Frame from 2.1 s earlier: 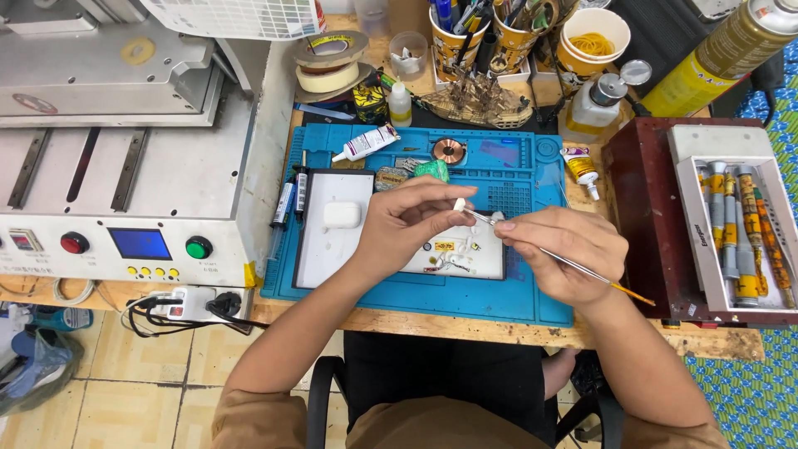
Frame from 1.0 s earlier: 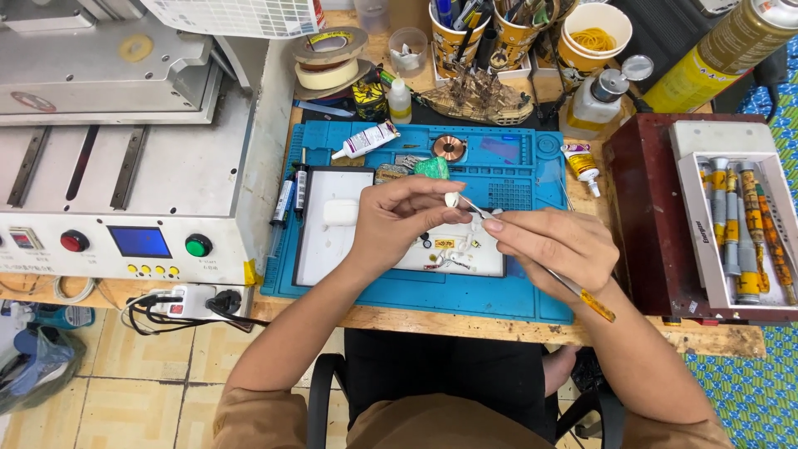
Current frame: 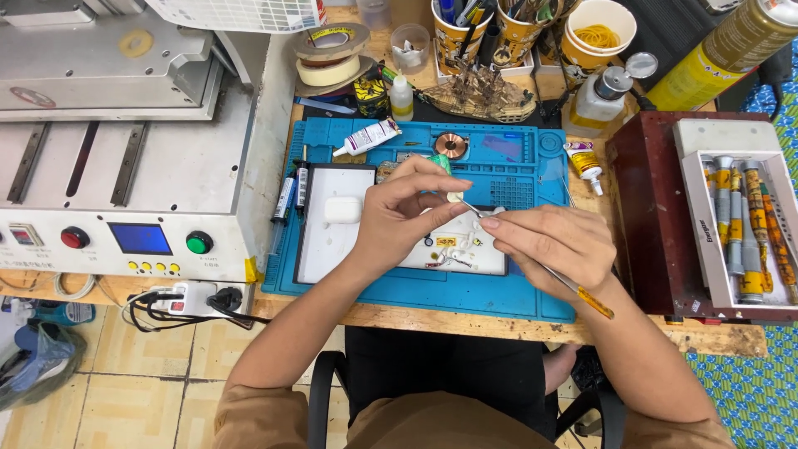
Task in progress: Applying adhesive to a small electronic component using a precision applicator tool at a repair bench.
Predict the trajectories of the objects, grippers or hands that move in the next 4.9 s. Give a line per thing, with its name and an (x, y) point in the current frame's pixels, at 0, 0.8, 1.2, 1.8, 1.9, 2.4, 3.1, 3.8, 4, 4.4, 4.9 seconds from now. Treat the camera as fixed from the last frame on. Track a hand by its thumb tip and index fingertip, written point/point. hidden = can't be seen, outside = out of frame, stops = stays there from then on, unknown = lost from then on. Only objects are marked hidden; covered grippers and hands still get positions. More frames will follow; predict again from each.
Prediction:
small white earbud shell: (455, 196) (461, 195) (463, 191) (452, 185) (453, 185) (456, 189) (452, 180) stops
thin metal tool with orange-taped end: (537, 259) (541, 237) (543, 226) (534, 211) (537, 210) (549, 233) (519, 203) (533, 202) (534, 201) (537, 199) (541, 196)
left hand: (464, 207)/(465, 178) (463, 198)/(475, 183) (464, 197)/(477, 177) (457, 192)/(464, 171) (458, 194)/(467, 171) (461, 193)/(462, 171) (452, 185)/(455, 170) (459, 184)/(464, 168) (458, 185)/(465, 169) (457, 185)/(463, 166) (457, 191)/(456, 163)
right hand: (496, 232)/(485, 227) (496, 215)/(485, 217) (502, 207)/(485, 211) (496, 205)/(486, 182) (500, 203)/(485, 183) (497, 211)/(486, 209) (483, 193)/(467, 191) (495, 188)/(477, 188) (496, 191)/(478, 191) (498, 187)/(482, 189) (500, 186)/(483, 188)

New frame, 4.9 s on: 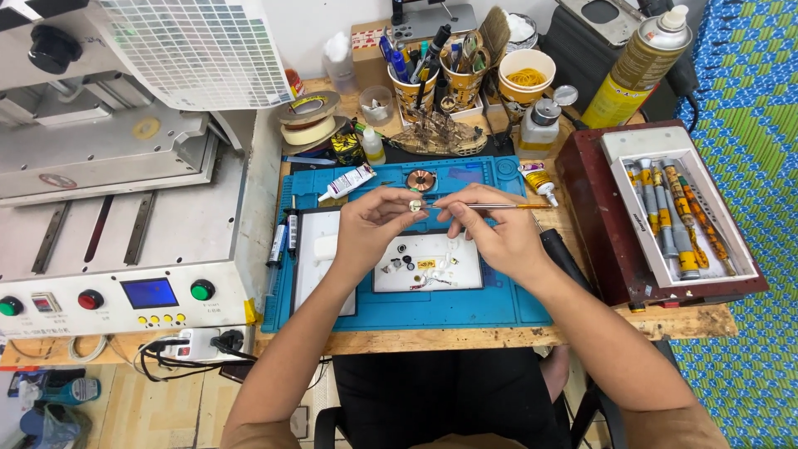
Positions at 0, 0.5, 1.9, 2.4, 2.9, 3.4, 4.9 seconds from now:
thin metal tool with orange-taped end: (486, 207) (498, 205) (474, 239) (476, 236) (484, 223) stops
right hand: (452, 203)/(439, 207) (466, 200)/(450, 202) (436, 224)/(428, 224) (438, 222)/(429, 224) (447, 215)/(435, 220) stops

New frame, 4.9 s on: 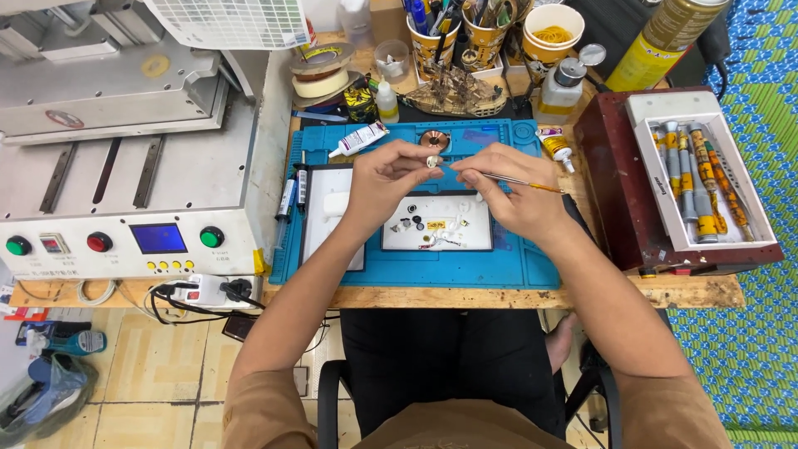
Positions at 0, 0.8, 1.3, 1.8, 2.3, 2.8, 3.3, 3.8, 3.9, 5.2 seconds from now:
thin metal tool with orange-taped end: (503, 178) (498, 183) (500, 181) (500, 179) (497, 179) (501, 180) (500, 183) (496, 184) (498, 185) (487, 202)
left hand: (439, 170)/(437, 147) (439, 173)/(438, 148) (442, 173)/(438, 148) (442, 172)/(439, 147) (438, 176)/(438, 158) (439, 175)/(437, 155) (439, 171)/(439, 148) (439, 171)/(436, 148) (440, 171)/(436, 148) (436, 173)/(422, 155)
right hand: (462, 165)/(454, 171) (462, 167)/(452, 172) (464, 164)/(454, 171) (465, 164)/(454, 171) (461, 172)/(454, 171) (463, 175)/(455, 171) (463, 166)/(452, 174) (458, 166)/(449, 171) (460, 167)/(449, 172) (446, 181)/(438, 178)

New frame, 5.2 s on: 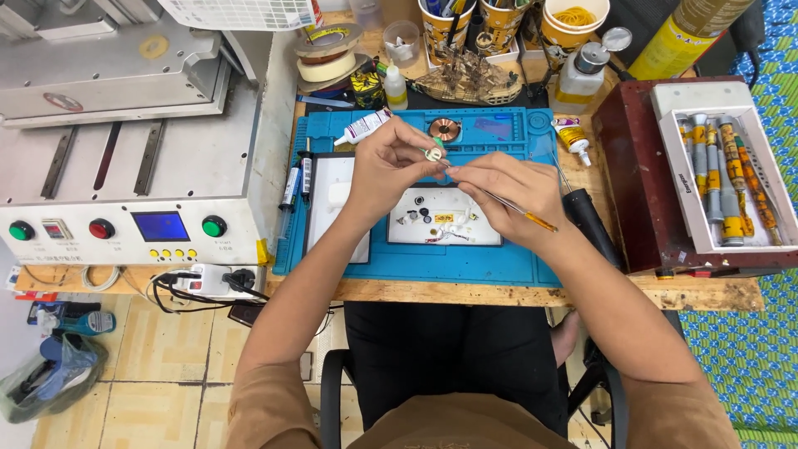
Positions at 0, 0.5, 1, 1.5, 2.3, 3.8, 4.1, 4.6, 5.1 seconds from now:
small white earbud shell: (434, 155) (434, 153) (434, 152) (437, 153) (428, 151) (417, 132) (417, 132) (421, 132) (437, 140)
thin metal tool with orange-taped end: (500, 198) (500, 195) (500, 193) (528, 172) (531, 148) (513, 167) (508, 171) (506, 174) (525, 174)
left hand: (446, 165)/(431, 146) (448, 164)/(431, 146) (447, 163)/(432, 146) (446, 164)/(434, 146) (445, 161)/(428, 144) (426, 140)/(421, 125) (427, 139)/(421, 126) (432, 138)/(423, 124) (446, 151)/(441, 128)
right hand: (457, 175)/(448, 171) (459, 172)/(452, 171) (461, 171)/(454, 171) (485, 157)/(470, 161) (506, 136)/(485, 144) (485, 156)/(470, 152) (477, 161)/(465, 154) (470, 157)/(459, 151) (490, 157)/(477, 154)

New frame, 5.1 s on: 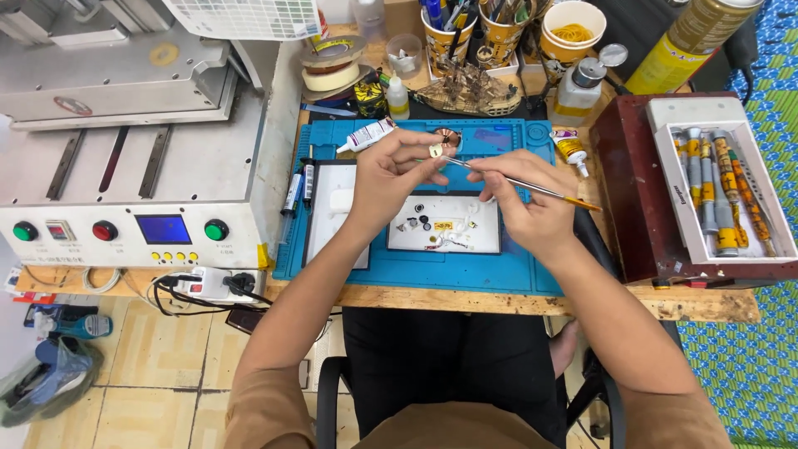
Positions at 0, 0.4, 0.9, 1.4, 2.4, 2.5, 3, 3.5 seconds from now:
small white earbud shell: (436, 150) (442, 157) (440, 155) (441, 157) (440, 162) (440, 163) (445, 164) (453, 203)
thin metal tool with orange-taped end: (521, 183) (510, 192) (504, 194) (506, 191) (531, 170) (526, 174) (533, 170) (556, 138)
left hand: (445, 160)/(441, 138) (448, 168)/(449, 142) (446, 167)/(447, 142) (447, 167)/(448, 144) (449, 172)/(446, 150) (448, 173)/(446, 149) (451, 174)/(450, 149) (447, 208)/(459, 195)
right hand: (487, 166)/(475, 163) (466, 167)/(458, 165) (466, 169)/(455, 165) (468, 166)/(457, 165) (494, 156)/(477, 159) (489, 158)/(473, 158) (494, 158)/(477, 163) (534, 121)/(511, 133)

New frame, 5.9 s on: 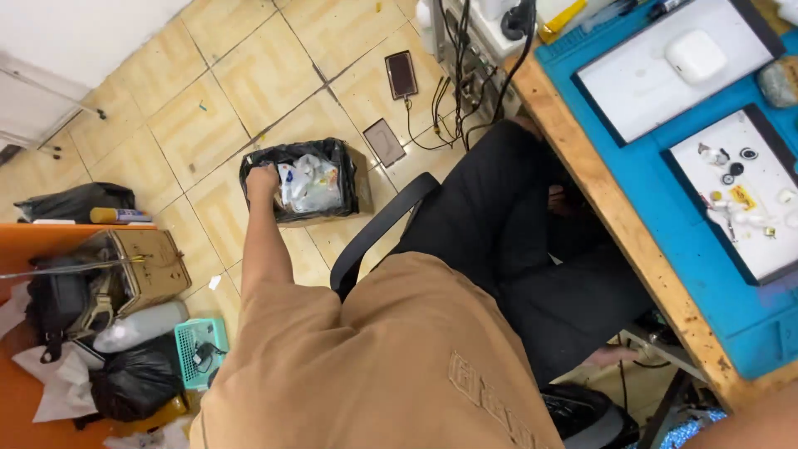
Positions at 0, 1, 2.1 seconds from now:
trash box with black bag liner: (303, 182) (353, 163) (353, 163)
right hand: (750, 91)/(717, 93) outside outside

